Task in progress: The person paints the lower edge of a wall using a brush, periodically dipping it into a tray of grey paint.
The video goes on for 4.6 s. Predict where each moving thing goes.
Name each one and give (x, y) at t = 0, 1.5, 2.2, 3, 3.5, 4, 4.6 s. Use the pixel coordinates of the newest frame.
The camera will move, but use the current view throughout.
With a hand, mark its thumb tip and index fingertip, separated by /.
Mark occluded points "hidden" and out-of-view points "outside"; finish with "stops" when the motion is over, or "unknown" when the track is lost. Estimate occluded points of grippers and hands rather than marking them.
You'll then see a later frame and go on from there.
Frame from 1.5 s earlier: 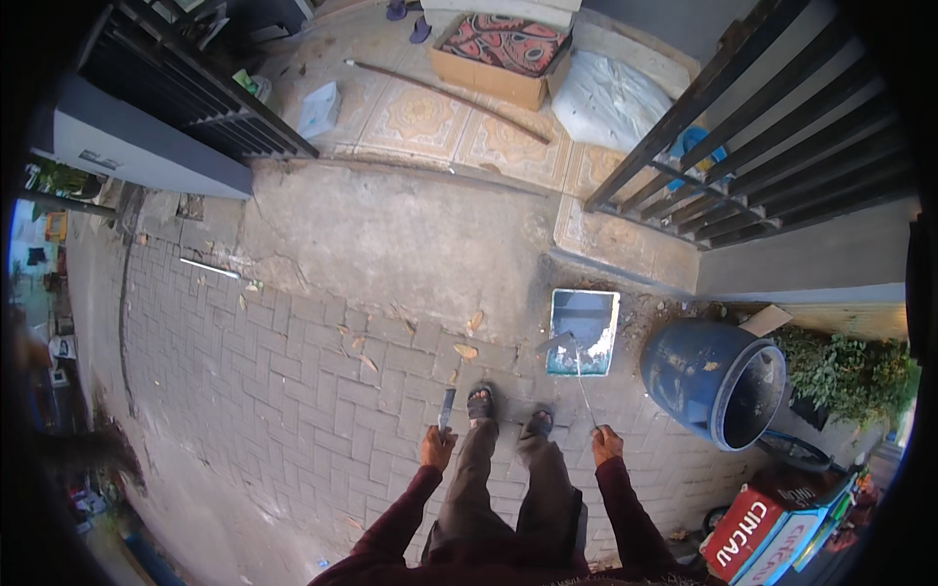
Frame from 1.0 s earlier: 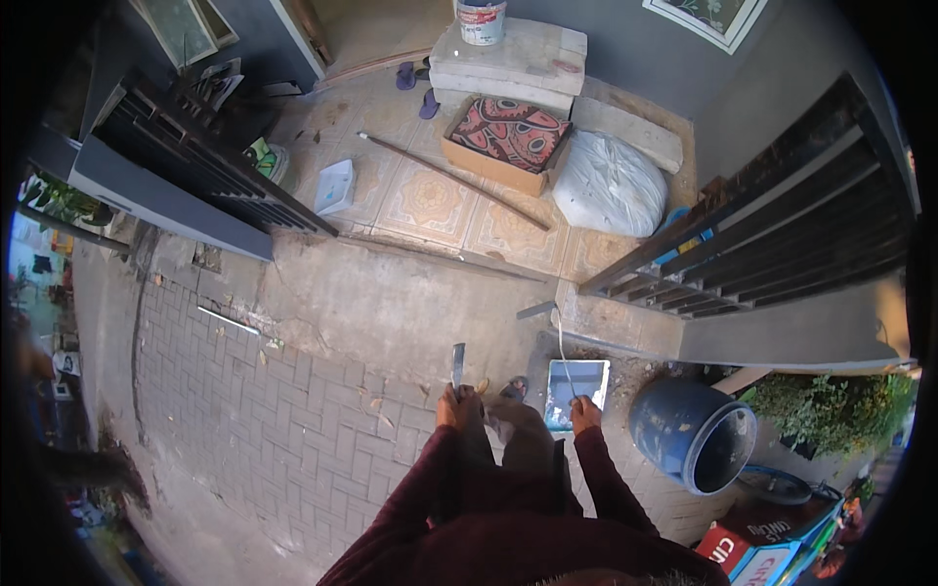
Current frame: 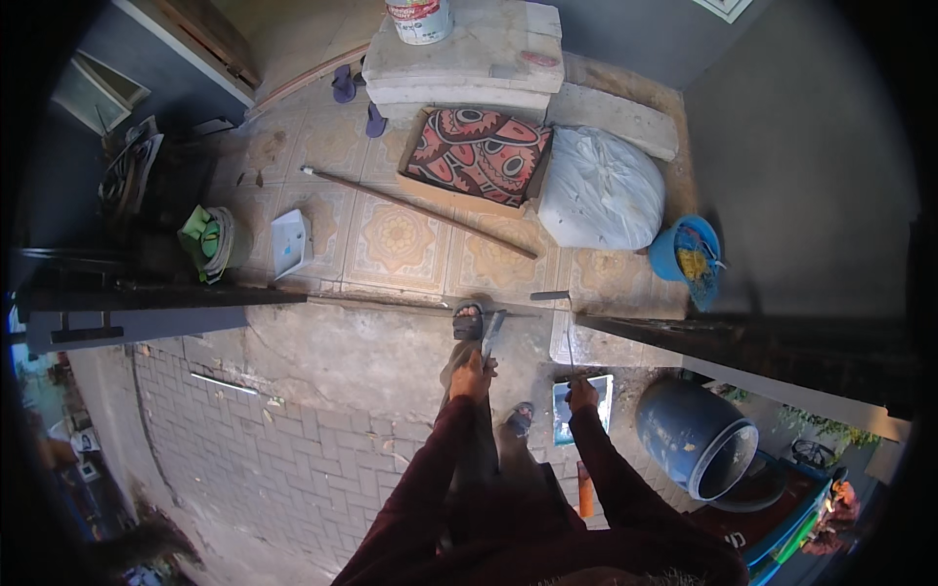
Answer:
small paint brush: (491, 335) (489, 341) (491, 344) (496, 354) (502, 377) (506, 412) (502, 454)
mini paint roller with wire handle: (567, 325) (570, 345) (573, 361) (583, 400) (588, 416) (585, 443) (582, 461)
left hand: (492, 363)/(482, 359) (492, 366)/(480, 361) (493, 369)/(482, 364) (497, 382)/(488, 375) (500, 405)/(494, 401) (505, 439)/(498, 434) (497, 475)/(492, 471)
right hand: (575, 379)/(569, 385) (575, 389)/(572, 397) (571, 414)/(574, 412) (579, 441)/(581, 436) (579, 461)/(584, 453) (575, 492)/(578, 487) (576, 499)/(574, 502)

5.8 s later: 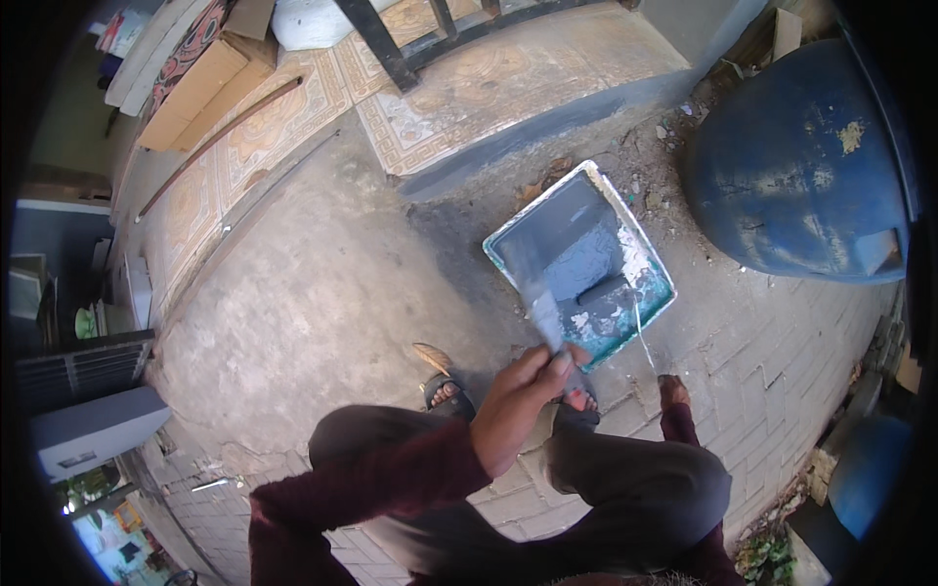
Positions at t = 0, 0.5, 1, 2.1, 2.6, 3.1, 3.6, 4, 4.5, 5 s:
small paint brush: (548, 321) (524, 199) (474, 170) (423, 224) (420, 227) (457, 218) (486, 192) (421, 214) (424, 209) (416, 216)
mini paint roller with wire handle: (636, 315) (612, 305) stops
left hand: (562, 359)/(583, 358) (558, 223)/(583, 221) (643, 344)/(636, 280) (560, 390)/(582, 377) (550, 390)/(570, 373) (557, 389)/(574, 372) (550, 389)/(561, 379) (557, 400)/(573, 387) (556, 399)/(569, 388) (552, 395)/(564, 384)
right hand: (656, 384)/(657, 377) (609, 273)/(582, 257) (511, 193)/(508, 194) (448, 239)/(449, 231) (447, 241)/(447, 232) (475, 241)/(475, 242) (499, 211)/(497, 207) (435, 246)/(435, 222) (447, 237)/(436, 237) (437, 244)/(429, 247)

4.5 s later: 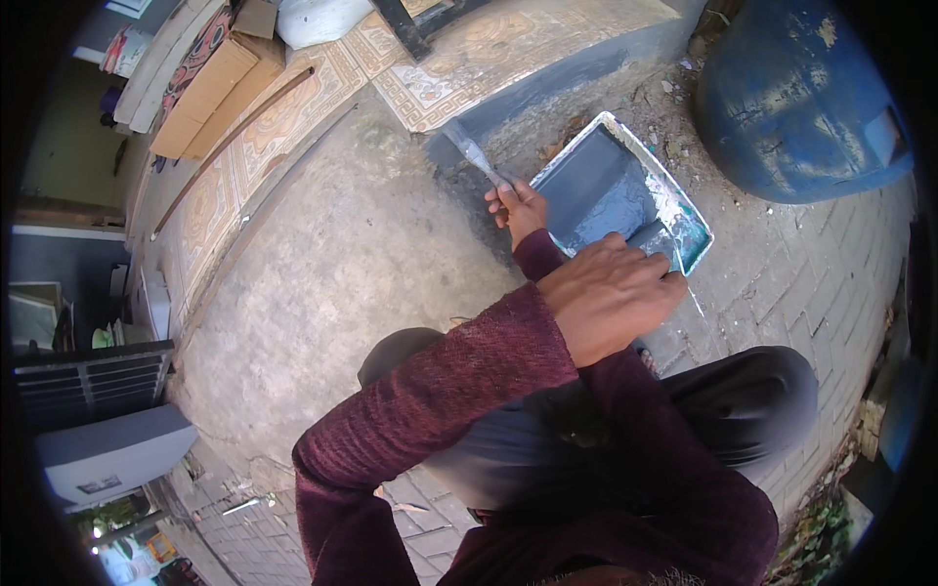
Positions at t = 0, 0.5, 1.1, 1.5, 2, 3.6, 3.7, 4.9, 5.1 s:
small paint brush: (476, 157) (469, 164) (550, 139) (562, 128) (544, 131) (571, 110) (579, 111) (630, 201) (629, 202)
left hand: (648, 309)/(661, 292) (643, 305)/(655, 290) (647, 302)/(661, 282) (642, 304)/(655, 287) (653, 308)/(663, 292) (561, 336)/(564, 313) (547, 327)/(551, 299) (602, 358)/(604, 343) (550, 365)/(551, 342)
right hand: (502, 184)/(492, 185) (493, 191)/(484, 196) (556, 166)/(550, 157) (568, 165)/(574, 139) (564, 166)/(557, 133) (593, 86)/(588, 86) (602, 85)/(599, 85) (633, 195)/(630, 187) (635, 205)/(630, 195)

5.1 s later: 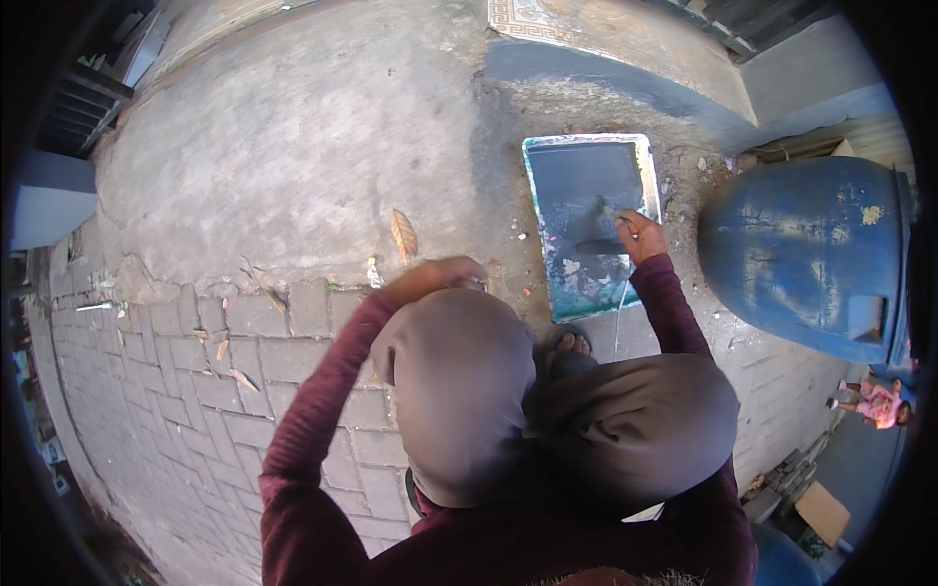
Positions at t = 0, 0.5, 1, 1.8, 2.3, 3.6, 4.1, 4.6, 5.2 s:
small paint brush: (619, 215) (559, 119) (579, 104) (549, 107) (538, 103) (604, 107) (630, 193) (609, 197) (623, 208)
left hand: (469, 293)/(482, 274) (462, 373)/(452, 374) (482, 379)/(475, 376) (482, 377)/(475, 374) (481, 375)/(472, 375) (478, 373)/(470, 371) (479, 374)/(470, 373) (477, 374)/(468, 372) (465, 375)/(459, 373)
right hand: (622, 220)/(623, 211) (576, 154)/(567, 134) (570, 135)/(567, 116) (557, 128)/(554, 117) (548, 128)/(544, 116) (587, 135)/(591, 122) (644, 195)/(638, 188) (622, 202)/(615, 197) (630, 214)/(633, 207)

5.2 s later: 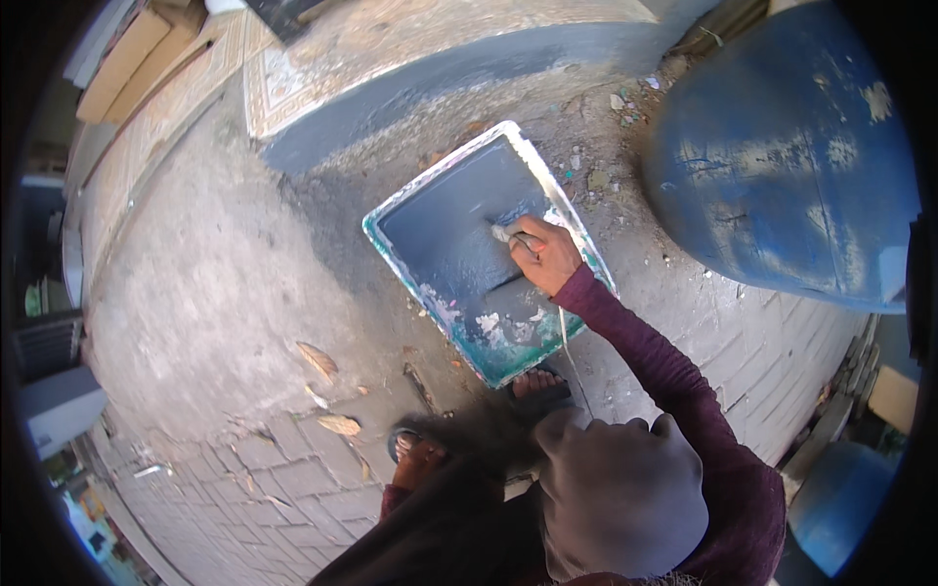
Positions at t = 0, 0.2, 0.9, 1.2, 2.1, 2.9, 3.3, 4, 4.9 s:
small paint brush: (509, 236) (523, 224) (580, 73) (581, 73) (528, 183) (549, 85) (569, 77) (472, 103) (499, 90)
right hand: (521, 239)/(522, 226) (535, 228)/(528, 212) (582, 91)/(582, 73) (588, 95)/(587, 74) (546, 187)/(535, 181) (553, 109)/(552, 86) (565, 105)/(568, 78) (491, 129)/(482, 103) (506, 132)/(500, 102)

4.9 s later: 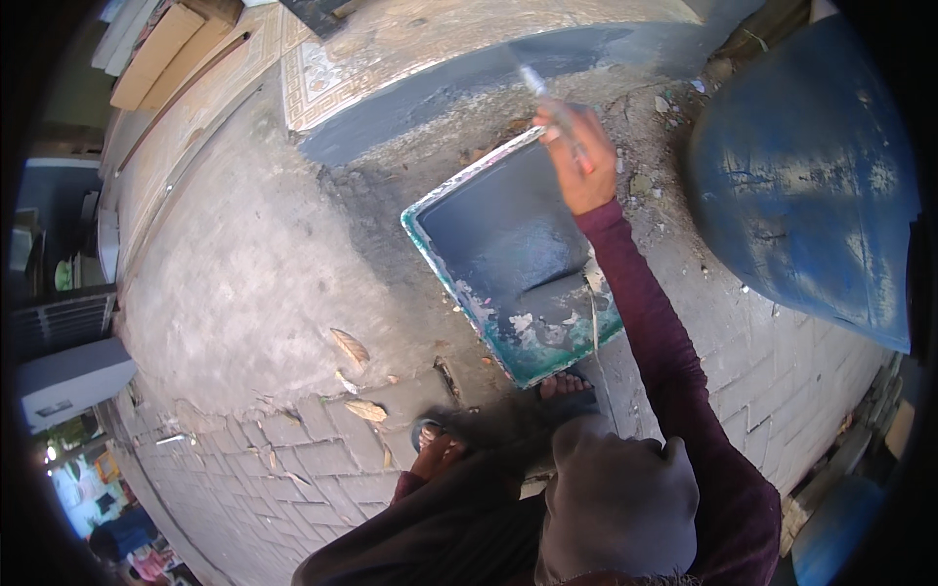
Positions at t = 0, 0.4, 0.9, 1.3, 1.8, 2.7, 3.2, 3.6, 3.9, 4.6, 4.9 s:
small paint brush: (539, 91) (418, 138) (408, 141) (382, 159) (350, 166) (350, 188) (433, 138) (459, 123) (465, 127) (611, 70) (611, 70)
right hand: (547, 133)/(540, 103) (439, 183)/(420, 169) (430, 187)/(410, 173) (404, 202)/(386, 190) (378, 208)/(357, 195) (370, 223)/(362, 206) (444, 190)/(432, 168) (477, 174)/(464, 157) (482, 180)/(472, 166) (610, 118)/(608, 99) (612, 123)/(608, 102)

